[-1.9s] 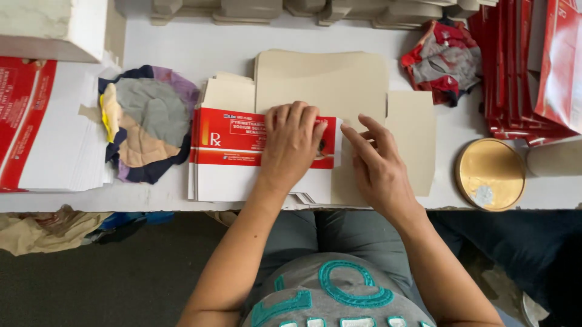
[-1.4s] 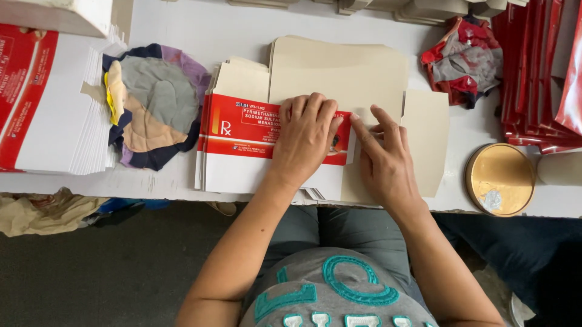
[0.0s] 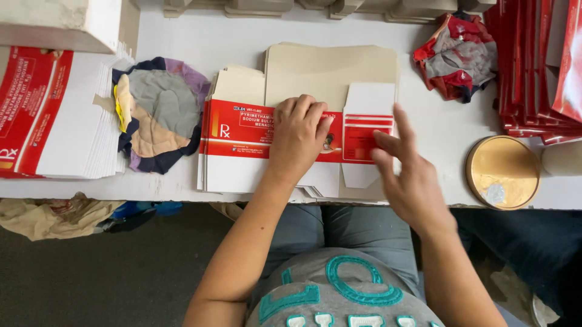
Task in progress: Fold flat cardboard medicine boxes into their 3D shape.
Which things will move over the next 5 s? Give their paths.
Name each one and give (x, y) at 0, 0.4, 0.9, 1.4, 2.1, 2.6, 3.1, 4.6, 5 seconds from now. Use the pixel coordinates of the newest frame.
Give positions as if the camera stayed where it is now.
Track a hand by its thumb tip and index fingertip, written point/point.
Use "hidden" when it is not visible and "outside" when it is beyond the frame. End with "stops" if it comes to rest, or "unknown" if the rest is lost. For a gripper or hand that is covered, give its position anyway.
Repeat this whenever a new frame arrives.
stack of red and white medicine cartons: (302, 125) (304, 124) (308, 124) (309, 125) (309, 125) (310, 124) (311, 131) (308, 194) (334, 146)
left hand: (330, 119)/(325, 109) (342, 126)/(326, 108) (353, 134)/(327, 107) (350, 126)/(326, 107) (349, 135)/(345, 98) (364, 173)/(346, 159) (359, 169)/(352, 112) (242, 220)/(208, 198) (256, 189)/(230, 154)
right hand: (381, 150)/(408, 108) (354, 145)/(363, 108) (326, 177)/(368, 105) (327, 174)/(367, 106) (355, 147)/(368, 108) (366, 143)/(369, 109) (367, 145)/(369, 108) (379, 177)/(421, 124) (410, 159)/(467, 108)

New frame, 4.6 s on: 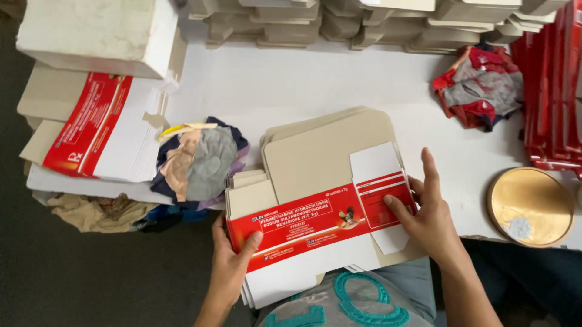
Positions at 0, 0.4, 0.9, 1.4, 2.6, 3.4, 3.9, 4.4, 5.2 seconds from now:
stack of red and white medicine cartons: (320, 209) (346, 164) (390, 182) (382, 157) (335, 139) (329, 141) (327, 142) (328, 145) (326, 149)
left hand: (257, 228)/(229, 207) (270, 197)/(251, 165) (294, 208)/(264, 135) (263, 194)/(262, 146) (280, 145)/(253, 132) (303, 149)/(288, 125) (304, 152)/(288, 125) (303, 153)/(288, 125) (371, 165)/(358, 128)
right hand: (390, 198)/(432, 149) (421, 181)/(478, 136) (432, 194)/(507, 129) (446, 181)/(445, 177) (385, 144)/(464, 110) (345, 182)/(394, 111) (346, 185)/(394, 111) (355, 168)/(394, 111) (378, 153)/(391, 114)

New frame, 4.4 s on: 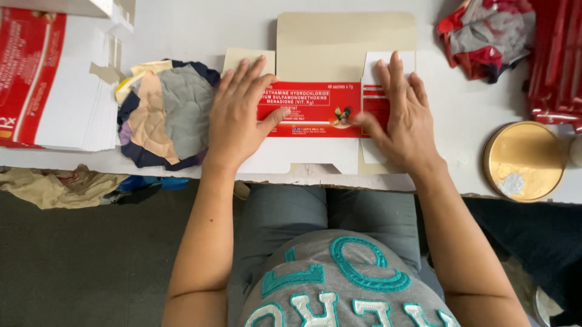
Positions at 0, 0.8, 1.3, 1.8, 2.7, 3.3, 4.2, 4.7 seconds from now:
red and white medicine carton: hidden hidden hidden hidden (323, 101) (329, 101) (322, 100) (337, 105)
left hand: (291, 111)/(272, 77) (369, 122)/(353, 79) (287, 104)/(256, 60) (285, 113)/(267, 71) (259, 98)/(246, 75) (270, 87)/(259, 70) (327, 90)/(328, 68) (358, 93)/(351, 80)
right hand: (351, 126)/(399, 55) (376, 108)/(395, 60) (342, 134)/(404, 56) (349, 129)/(393, 47) (359, 165)/(373, 101) (344, 139)/(381, 79) (340, 148)/(384, 83) (499, 198)/(546, 179)

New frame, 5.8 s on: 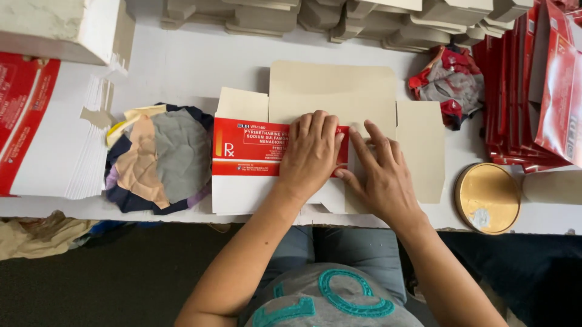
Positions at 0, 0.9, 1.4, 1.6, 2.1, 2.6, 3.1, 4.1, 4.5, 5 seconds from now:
red and white medicine carton: (320, 141) (319, 142) (321, 140) (320, 141) (318, 140) (317, 138) (307, 142) stops
left hand: (343, 134)/(334, 123) (339, 134)/(331, 125) (338, 132)/(330, 123) (338, 133)/(329, 122) (336, 134)/(328, 123) (332, 130)/(328, 122) (327, 135)/(331, 123) (337, 134)/(332, 119) (342, 148)/(342, 110) (335, 160)/(323, 158)
right hand: (336, 172)/(354, 127) (338, 215)/(350, 176) (341, 175)/(353, 135) (337, 170)/(348, 130) (335, 213)/(346, 171) (374, 199)/(393, 168) (359, 163)/(377, 125) (330, 178)/(365, 122) (356, 155)/(366, 120) (353, 157)/(365, 122)

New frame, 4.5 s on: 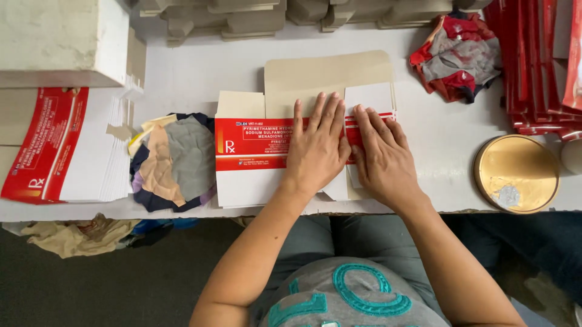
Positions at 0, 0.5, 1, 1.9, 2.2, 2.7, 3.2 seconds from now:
left hand: (343, 138)/(339, 99) (331, 151)/(321, 149) (273, 140)/(258, 113) (269, 134)/(254, 117) (263, 140)/(247, 120) stops
right hand: (355, 143)/(361, 107) (353, 146)/(361, 109) (324, 181)/(361, 106) (323, 190)/(360, 108) (325, 195)/(362, 108) stops

